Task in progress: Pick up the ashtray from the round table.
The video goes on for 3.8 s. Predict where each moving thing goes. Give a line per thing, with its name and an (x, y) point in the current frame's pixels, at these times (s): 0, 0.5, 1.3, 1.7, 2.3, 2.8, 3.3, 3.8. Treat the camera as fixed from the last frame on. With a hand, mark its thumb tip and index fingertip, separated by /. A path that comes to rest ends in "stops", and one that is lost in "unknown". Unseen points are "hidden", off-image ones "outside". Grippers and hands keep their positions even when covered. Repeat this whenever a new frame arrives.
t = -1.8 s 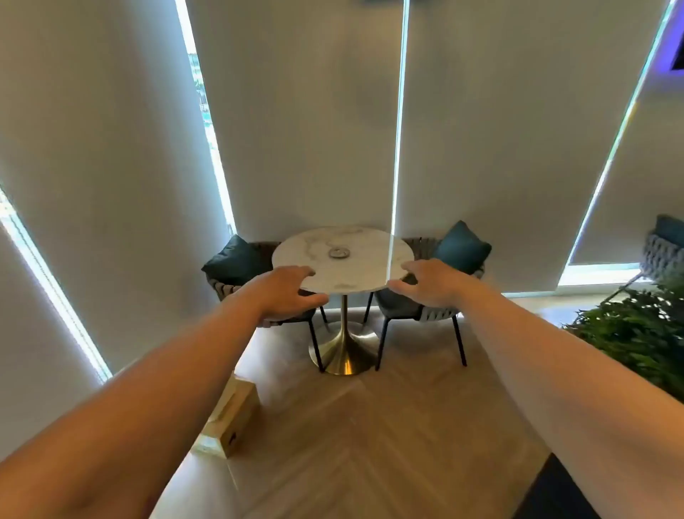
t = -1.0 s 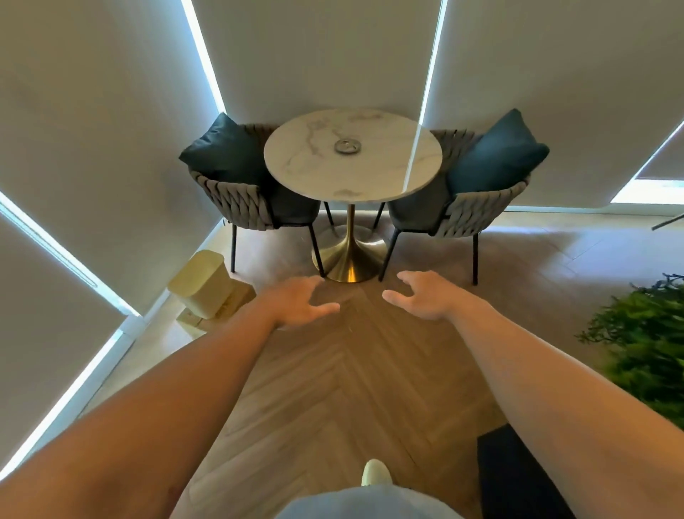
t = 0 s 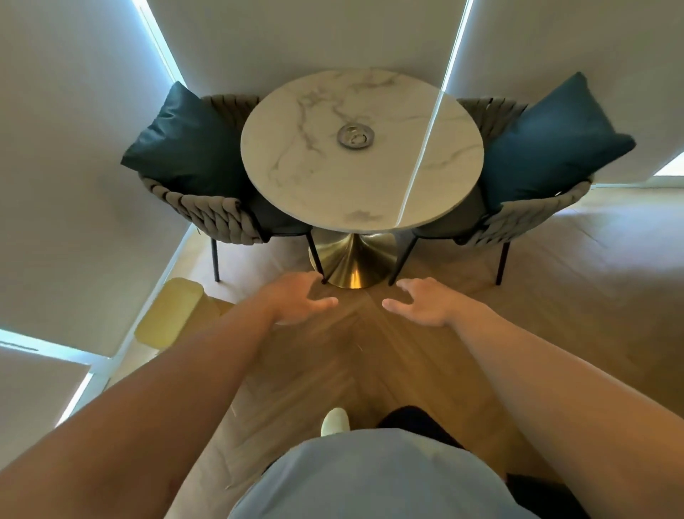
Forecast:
left hand: (336, 300)/(321, 272) (339, 228)/(327, 215) (349, 142)/(335, 137) (343, 133)/(330, 125) (352, 146)/(336, 128) (353, 148)/(340, 129) (354, 148)/(340, 131) (352, 138)/(339, 122)
right hand: (383, 303)/(397, 280) (370, 229)/(380, 221) (377, 146)/(389, 153) (367, 135)/(379, 136) (367, 146)/(371, 127) (365, 148)/(367, 126) (364, 149)/(366, 127) (361, 141)/(365, 119)

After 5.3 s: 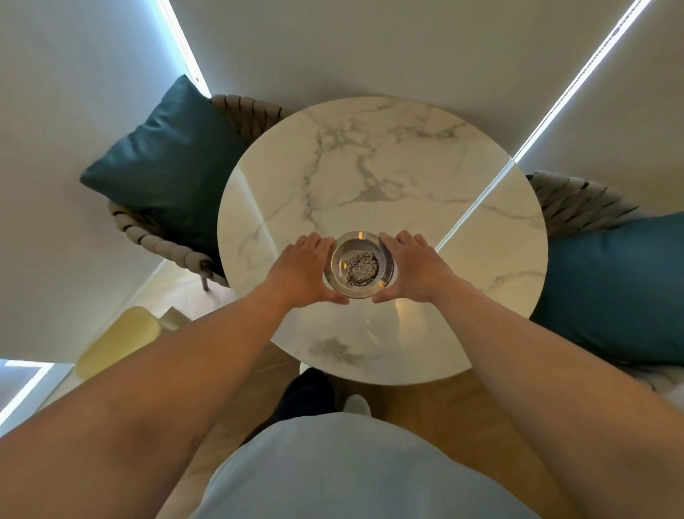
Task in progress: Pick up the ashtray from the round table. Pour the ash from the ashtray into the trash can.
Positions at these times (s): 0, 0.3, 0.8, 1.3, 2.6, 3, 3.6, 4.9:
round metal ashtray: (359, 264) (352, 288) (269, 313) (146, 383) (58, 403) (48, 390) (6, 390) (107, 357)
left hand: (350, 305)/(333, 251) (346, 330)/(326, 269) (268, 360)/(237, 298) (149, 438)/(108, 376) (75, 441)/(13, 417) (61, 426)/(5, 404) (9, 430)/outside (111, 377)/(81, 361)
right hand: (370, 304)/(380, 241) (368, 329)/(373, 260) (291, 355)/(285, 281) (173, 424)/(161, 348) (97, 419)/(62, 369) (83, 404)/(51, 359) (31, 410)/(13, 358) (113, 331)/(109, 339)

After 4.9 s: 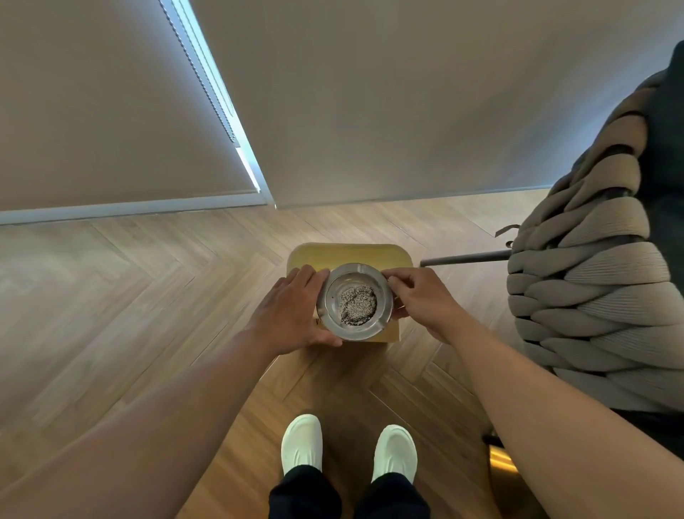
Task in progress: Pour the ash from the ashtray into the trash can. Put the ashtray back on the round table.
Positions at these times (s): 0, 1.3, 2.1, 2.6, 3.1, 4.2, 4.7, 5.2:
round metal ashtray: (355, 302) (362, 273) (362, 282) (361, 277) (364, 273) (353, 281) stops
left hand: (344, 347)/(331, 275) (345, 314)/(320, 244) (344, 315)/(320, 245) (345, 314)/(321, 246) (345, 307)/(333, 251) stops
right hand: (392, 279)/(375, 279) (383, 289)/(383, 290) (381, 306)/(381, 292) (384, 295)/(383, 294) (389, 275)/(385, 275) (365, 313)/(369, 261) (367, 311)/(372, 257) (370, 313)/(378, 252)

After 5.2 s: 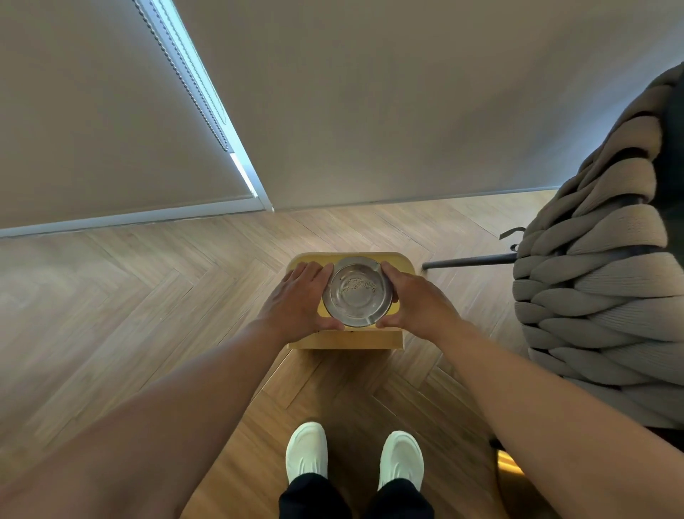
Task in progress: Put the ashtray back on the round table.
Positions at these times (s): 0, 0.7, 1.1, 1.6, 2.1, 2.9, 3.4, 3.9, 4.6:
round metal ashtray: (357, 291) (368, 342) (387, 501) outside outside hidden hidden hidden hidden
left hand: (347, 328)/(332, 265) (346, 418)/(314, 292) outside/(278, 386) unknown
right hand: (372, 328)/(379, 263) (398, 412)/(409, 293) outside/(461, 389) outside unknown

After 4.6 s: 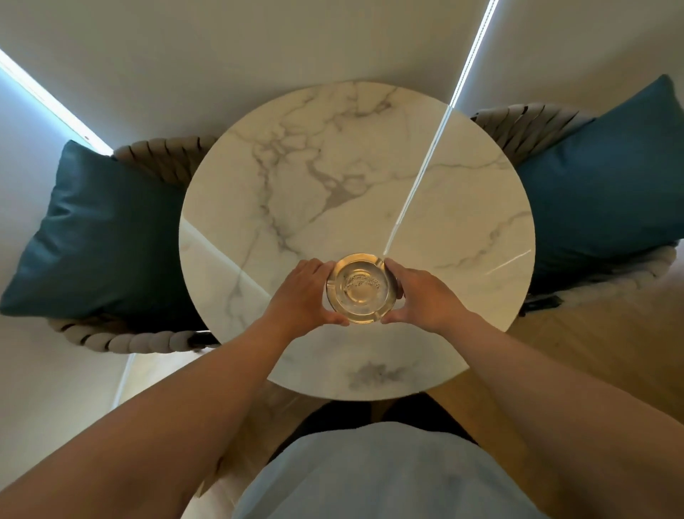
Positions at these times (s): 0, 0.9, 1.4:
round metal ashtray: (361, 288) (353, 218) (352, 214)
left hand: (349, 325)/(336, 268) (344, 242)/(333, 206) (341, 238)/(330, 201)
right hand: (378, 324)/(381, 263) (364, 242)/(372, 202) (365, 239)/(371, 200)

